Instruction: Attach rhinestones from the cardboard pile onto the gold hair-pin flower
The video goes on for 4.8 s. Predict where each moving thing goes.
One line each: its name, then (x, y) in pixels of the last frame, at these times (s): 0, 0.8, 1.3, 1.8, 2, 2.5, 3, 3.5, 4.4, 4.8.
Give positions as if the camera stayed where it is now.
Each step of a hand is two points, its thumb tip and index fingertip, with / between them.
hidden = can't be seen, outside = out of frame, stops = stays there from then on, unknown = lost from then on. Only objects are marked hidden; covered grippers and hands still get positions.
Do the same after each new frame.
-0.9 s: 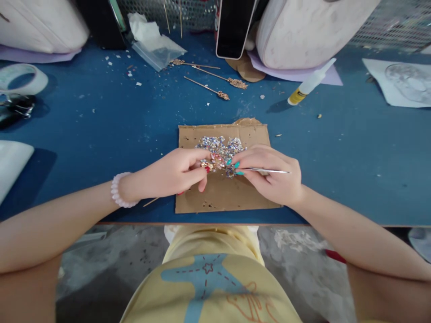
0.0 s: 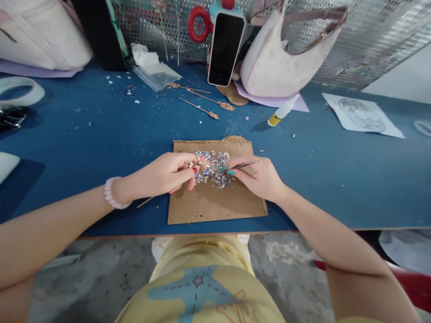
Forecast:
gold flower hairpin: (201, 165) (201, 166) (200, 165) (201, 165) (201, 165) (201, 165) (204, 172) stops
metal tweezers: (242, 166) (238, 173) (238, 170) (238, 168) (237, 169) (238, 170) (254, 179) (251, 188) stops
left hand: (197, 172)/(204, 175) (195, 174)/(204, 173) (194, 173)/(206, 172) (194, 173)/(207, 172) (195, 173)/(205, 173) (195, 172)/(202, 179) (199, 182)/(209, 182) (199, 183)/(214, 184) (202, 186)/(206, 190) (199, 183)/(205, 186)
right hand: (230, 168)/(226, 171) (227, 175)/(224, 180) (228, 171)/(223, 175) (229, 170)/(223, 175) (228, 170)/(223, 176) (227, 169)/(223, 175) (234, 175)/(231, 182) (230, 181)/(228, 187) stops

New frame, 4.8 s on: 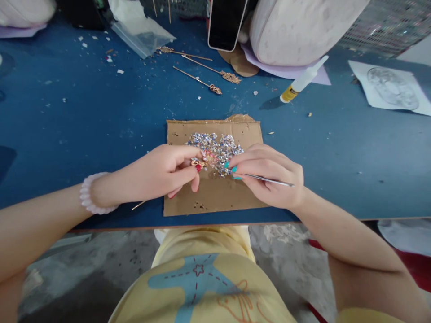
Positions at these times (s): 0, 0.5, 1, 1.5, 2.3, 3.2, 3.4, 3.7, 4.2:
metal tweezers: (260, 179) (243, 174) (242, 173) stops
right hand: (235, 172)/(228, 178) (226, 173)/(226, 181) stops

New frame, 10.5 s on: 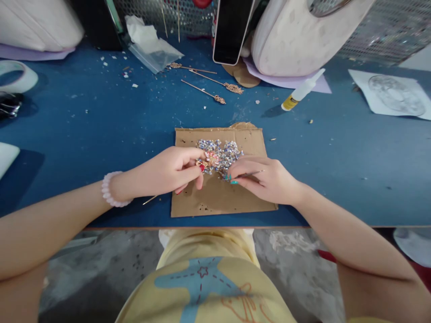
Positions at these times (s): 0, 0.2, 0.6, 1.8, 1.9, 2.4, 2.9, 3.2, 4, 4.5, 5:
metal tweezers: (244, 175) (243, 174) (244, 174) (245, 173) (245, 173) (245, 175) (245, 176) (244, 176) (245, 174) (255, 168) (259, 163)
left hand: (203, 171)/(209, 171) (204, 170)/(210, 172) (204, 170)/(210, 172) (203, 169)/(215, 168) (203, 168)/(214, 169) (204, 170)/(212, 170) (203, 169)/(214, 169) (203, 169)/(212, 171) (203, 169)/(211, 170) (203, 169)/(212, 171) (204, 179)/(220, 177)
right hand: (232, 174)/(231, 183) (232, 175)/(231, 184) (233, 174)/(231, 183) (234, 174)/(232, 183) (234, 174)/(232, 182) (233, 176)/(232, 185) (232, 176)/(232, 185) (233, 175)/(232, 184) (233, 175)/(231, 182) (236, 173)/(233, 177) (237, 168)/(233, 170)

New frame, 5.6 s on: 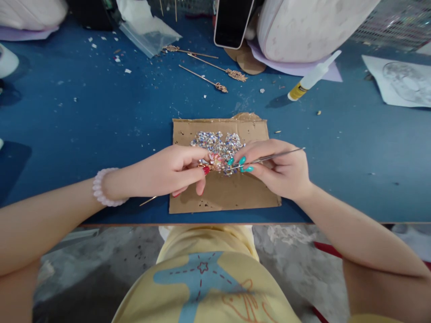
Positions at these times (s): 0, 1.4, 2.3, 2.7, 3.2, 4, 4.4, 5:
metal tweezers: (264, 159) (266, 164) (268, 166) (267, 166) (268, 168) (264, 168) (266, 168) (271, 170)
left hand: (205, 175)/(221, 173) (204, 175)/(218, 176) (204, 176)/(213, 179) (203, 175)/(213, 180) (203, 176)/(208, 180) (204, 177)/(215, 179) (204, 177)/(213, 179) (208, 175)/(210, 178)
right hand: (240, 167)/(236, 165) (240, 166)/(237, 173) (239, 168)/(237, 174) (239, 168)/(237, 174) (242, 171)/(237, 177) (240, 171)/(235, 175) (240, 171)/(236, 176) (241, 177)/(238, 177)

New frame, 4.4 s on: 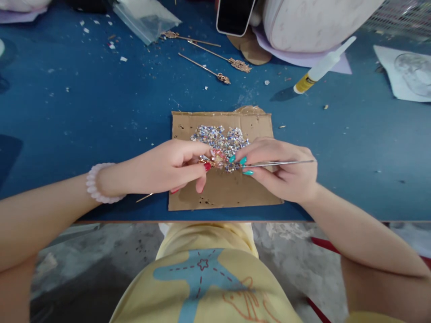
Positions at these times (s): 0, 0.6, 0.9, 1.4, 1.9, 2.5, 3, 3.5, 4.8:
gold flower hairpin: (215, 160) (216, 159) (215, 159) (216, 159) (216, 159) (215, 158) (214, 155) (209, 150) (209, 151)
metal tweezers: (271, 164) (276, 166) (277, 163) (276, 166) (275, 170) (273, 168) (274, 165) (265, 161) (255, 174)
left hand: (205, 173)/(214, 175) (209, 171)/(211, 175) (208, 171)/(210, 176) (209, 169)/(206, 176) (207, 170)/(205, 177) (212, 165)/(205, 176) (212, 162)/(209, 170) (208, 165)/(209, 166) (207, 167)/(211, 166)
right hand: (243, 167)/(238, 173) (244, 173)/(240, 174) (245, 167)/(240, 171) (245, 170)/(241, 174) (244, 172)/(242, 178) (244, 171)/(242, 174) (247, 167)/(247, 169) (241, 163)/(235, 163) (238, 183)/(242, 184)

